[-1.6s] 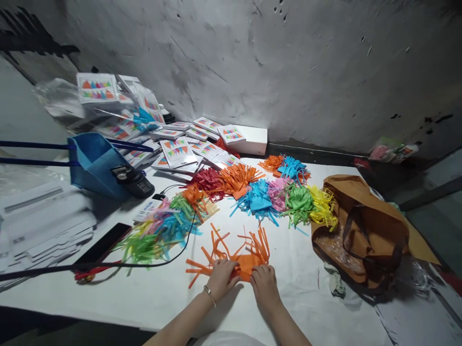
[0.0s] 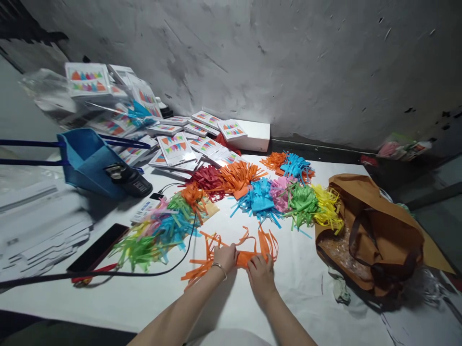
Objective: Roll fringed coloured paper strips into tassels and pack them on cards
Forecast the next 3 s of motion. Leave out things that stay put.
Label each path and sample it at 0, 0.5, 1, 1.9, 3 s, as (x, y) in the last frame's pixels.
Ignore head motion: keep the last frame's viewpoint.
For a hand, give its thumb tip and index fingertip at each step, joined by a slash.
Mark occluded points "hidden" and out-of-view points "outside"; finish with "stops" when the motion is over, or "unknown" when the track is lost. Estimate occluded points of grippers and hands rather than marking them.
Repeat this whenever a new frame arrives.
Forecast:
left hand: (237, 250)/(235, 251) (235, 265)/(241, 266) (234, 255)/(234, 260) (237, 263)/(238, 266) (238, 264)/(239, 267)
right hand: (248, 266)/(247, 265) (251, 266)/(247, 268) (256, 259)/(253, 262) (246, 263)/(245, 267) (242, 265)/(240, 268)

